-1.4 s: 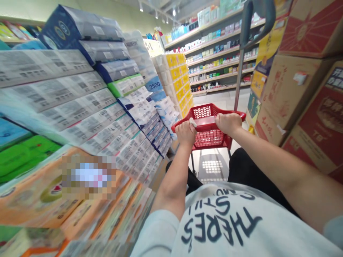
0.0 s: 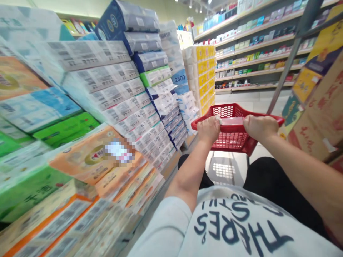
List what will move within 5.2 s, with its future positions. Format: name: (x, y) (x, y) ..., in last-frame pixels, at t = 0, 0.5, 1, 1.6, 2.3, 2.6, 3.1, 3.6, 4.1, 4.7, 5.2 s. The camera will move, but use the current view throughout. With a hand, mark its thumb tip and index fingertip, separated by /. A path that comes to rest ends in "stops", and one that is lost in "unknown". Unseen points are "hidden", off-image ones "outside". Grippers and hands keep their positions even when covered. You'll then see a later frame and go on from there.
small white wipe: (219, 121) (221, 118) (221, 118) (221, 119) (220, 118) (219, 119) (222, 117) (221, 126) (224, 116) (226, 117) (230, 118)
left hand: (217, 119)/(213, 120) (218, 118)/(215, 119) (218, 117)/(215, 118) (218, 117)/(214, 119) (219, 119)/(216, 119) (216, 117)/(213, 118) (222, 119)/(218, 112) (218, 124)/(220, 117) (226, 116)/(221, 115) (227, 116)/(223, 116) (230, 118)/(227, 115)

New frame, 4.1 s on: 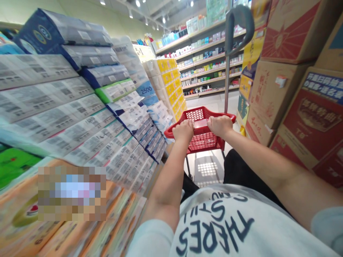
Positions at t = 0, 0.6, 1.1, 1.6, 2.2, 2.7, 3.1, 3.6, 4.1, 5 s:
small white wipe: (192, 123) (195, 123) (198, 123) (198, 124) (199, 126) (199, 124) (198, 124) (201, 125) (198, 123) (202, 124)
left hand: (194, 122)/(190, 122) (195, 122)/(192, 122) (197, 124)/(195, 121) (197, 124)/(196, 120) (198, 127)/(197, 121) (198, 126)/(197, 120) (198, 124)/(196, 121) (201, 125)/(198, 120) (198, 123)/(196, 122) (202, 126)/(200, 120)

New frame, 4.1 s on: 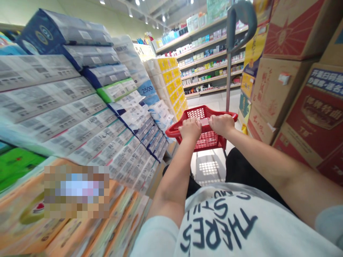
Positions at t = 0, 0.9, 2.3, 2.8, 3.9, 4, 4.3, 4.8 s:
left hand: (200, 121)/(198, 121) (204, 125)/(202, 119) (206, 124)/(206, 118) (204, 124)/(204, 119) (200, 123)/(199, 120) (201, 125)/(200, 121) (200, 125)/(198, 120) (203, 124)/(202, 119)

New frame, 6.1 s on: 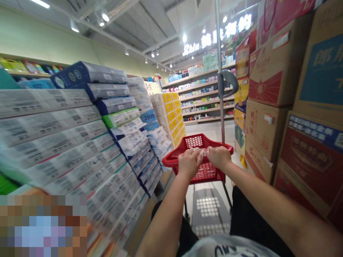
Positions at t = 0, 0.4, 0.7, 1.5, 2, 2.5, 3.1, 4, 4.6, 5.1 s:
small white wipe: (202, 153) (201, 153) (196, 151) (202, 153) (199, 151) (198, 150) (199, 153) (202, 149) stops

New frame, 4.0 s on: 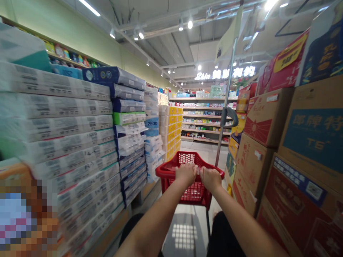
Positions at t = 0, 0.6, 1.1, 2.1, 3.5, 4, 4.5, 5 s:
left hand: (198, 169)/(196, 169) (198, 169)/(197, 166) (198, 171)/(199, 165) (197, 171)/(199, 166) (196, 171)/(196, 164) (194, 171)/(194, 166) (198, 171)/(197, 170) (196, 180)/(198, 171)

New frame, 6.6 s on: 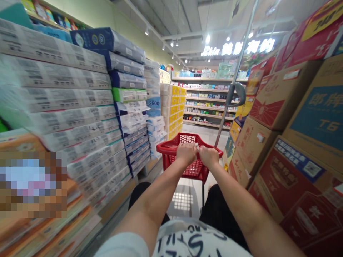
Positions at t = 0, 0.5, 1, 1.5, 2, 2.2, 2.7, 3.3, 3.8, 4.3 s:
small white wipe: (197, 146) (195, 147) (194, 142) (199, 148) (199, 149) (204, 149) (205, 148) (199, 152) (192, 154) (188, 155)
left hand: (196, 148)/(196, 147) (194, 146)/(192, 147) (190, 139)/(189, 132) (191, 146)/(189, 146) (190, 146)/(188, 148) (190, 146)/(188, 148) (188, 146)/(186, 147) (194, 148)/(192, 149) (190, 149)/(187, 151) (186, 144)/(183, 149)
right hand: (201, 148)/(204, 152) (200, 148)/(203, 152) (196, 143)/(194, 140) (200, 153)/(198, 147) (204, 154)/(200, 148) (205, 151)/(201, 148) (207, 150)/(206, 150) (201, 152)/(202, 155) (194, 156)/(194, 155) (189, 156)/(190, 157)

